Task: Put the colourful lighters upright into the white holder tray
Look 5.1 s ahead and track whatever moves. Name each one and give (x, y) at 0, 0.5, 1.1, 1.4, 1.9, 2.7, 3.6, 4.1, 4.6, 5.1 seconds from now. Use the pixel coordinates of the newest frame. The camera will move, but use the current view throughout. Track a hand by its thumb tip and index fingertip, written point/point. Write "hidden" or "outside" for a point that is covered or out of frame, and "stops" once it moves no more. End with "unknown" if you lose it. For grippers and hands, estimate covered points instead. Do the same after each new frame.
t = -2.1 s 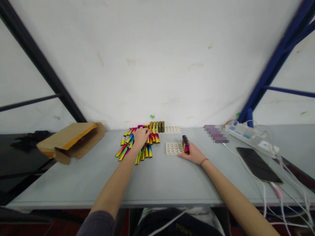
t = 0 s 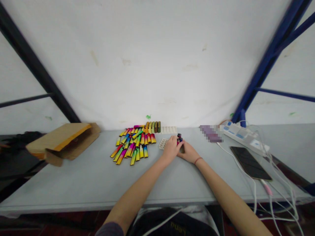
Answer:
bunch of rainbow lighters: (179, 142) (180, 141) (145, 127) (138, 127) hidden hidden hidden hidden hidden hidden
magenta and gold lighter: hidden hidden (179, 140) (179, 140) (179, 140) (179, 140) (170, 134) (158, 136) stops
left hand: (182, 142)/(180, 141) (181, 140)/(179, 141) (150, 125)/(144, 126) (140, 129)/(136, 130) (144, 126)/(141, 124) (180, 145)/(178, 136) (171, 134)/(170, 133) (159, 135)/(155, 138) (159, 137)/(158, 137) (159, 142)/(158, 140)

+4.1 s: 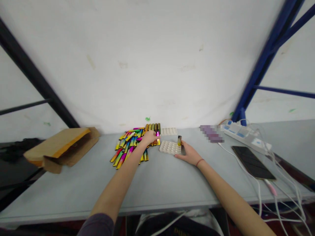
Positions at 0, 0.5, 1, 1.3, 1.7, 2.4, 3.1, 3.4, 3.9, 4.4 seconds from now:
white holder tray: (171, 148) (171, 148) (171, 148) (173, 149) (172, 147) (172, 148) (187, 134) (185, 131) stops
gold rainbow lighter: (179, 141) (179, 141) (179, 141) (179, 141) (172, 131) hidden hidden hidden hidden hidden
left hand: (160, 137)/(156, 140) (160, 139)/(158, 139) (159, 144)/(158, 142) (174, 141)/(174, 135) (171, 130)/(171, 129) (138, 134)/(138, 132) (177, 161)/(179, 157) (176, 161)/(178, 157) (174, 151)/(173, 145) (173, 154)/(173, 147)
right hand: (175, 156)/(177, 141) (175, 156)/(177, 140) (175, 155)/(178, 140) (175, 155)/(178, 140) (175, 156)/(179, 140) (178, 155)/(177, 146) (185, 139)/(187, 135) (181, 135)/(184, 131) (175, 149)/(174, 144) (176, 152)/(173, 149)

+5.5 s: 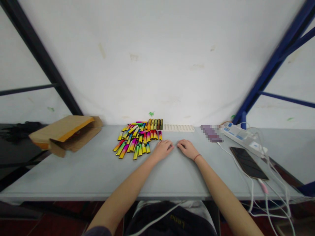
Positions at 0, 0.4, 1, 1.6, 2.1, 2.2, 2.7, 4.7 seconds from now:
magenta and gold lighter: (160, 135) (160, 135) (165, 139) (170, 143) (167, 142) (168, 141) (170, 141) (172, 142)
left hand: (173, 147)/(173, 148) (169, 144)/(171, 143) (167, 142)/(167, 141) (171, 145)/(169, 146) (167, 144)/(168, 143) (168, 144)/(169, 141) (170, 144)/(170, 141) (173, 145)/(175, 141)
right hand: (177, 145)/(177, 149) (178, 145)/(177, 147) (186, 141)/(186, 140) (186, 137)/(187, 132) (173, 142)/(172, 142) (174, 141)/(172, 142) (176, 137)/(175, 138) (176, 138)/(176, 141)

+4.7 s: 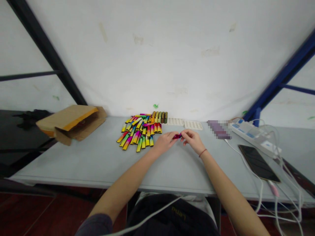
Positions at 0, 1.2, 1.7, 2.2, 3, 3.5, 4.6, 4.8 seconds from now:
white holder tray: (193, 125) (193, 125) (193, 125) (193, 125) (193, 125) (193, 125) (189, 132) (189, 132)
magenta and gold lighter: (177, 136) (172, 132) (174, 133) (175, 133) (175, 135) (176, 134) (166, 134) (166, 135)
left hand: (177, 140)/(179, 135) (175, 130)/(174, 131) (177, 133)/(175, 130) (177, 135)/(177, 131) (177, 137)/(177, 133) (178, 137)/(178, 133) (165, 126)/(167, 137) (165, 128)/(167, 136)
right hand: (181, 132)/(180, 135) (181, 127)/(178, 128) unknown

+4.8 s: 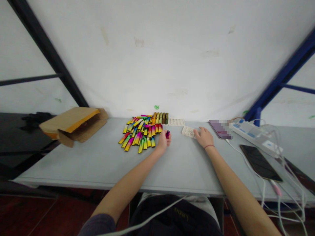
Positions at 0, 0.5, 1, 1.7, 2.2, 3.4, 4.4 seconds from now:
white holder tray: (190, 132) (190, 132) (189, 133) (182, 136) (179, 143) (176, 140) (182, 139)
magenta and gold lighter: (167, 136) (169, 136) (168, 135) (173, 132) (181, 132) (192, 136) (192, 136)
purple and gold lighter: (160, 128) (160, 128) (160, 128) (160, 128) (160, 128) (160, 128) (168, 128)
left hand: (167, 128)/(168, 137) (166, 128)/(168, 138) (166, 126)/(168, 138) (174, 132)/(171, 132) (180, 132)/(180, 129) (165, 129)/(161, 129) (166, 119)/(168, 123)
right hand: (195, 130)/(198, 128) (196, 132)/(196, 132) (195, 133)/(197, 132) (188, 145)/(188, 132) (183, 151)/(181, 134) (181, 149)/(182, 138) (188, 147)/(188, 137)

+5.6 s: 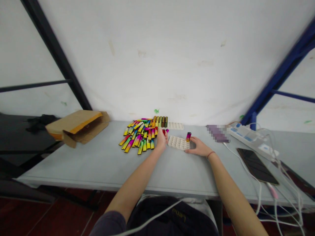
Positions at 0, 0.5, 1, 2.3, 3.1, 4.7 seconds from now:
red and gold lighter: (164, 133) (177, 133) (183, 138) stops
left hand: (162, 129)/(164, 135) (179, 133)/(180, 132) (185, 140)/(187, 136) (167, 135)/(169, 132) (168, 132)/(169, 132) (163, 128)/(167, 135)

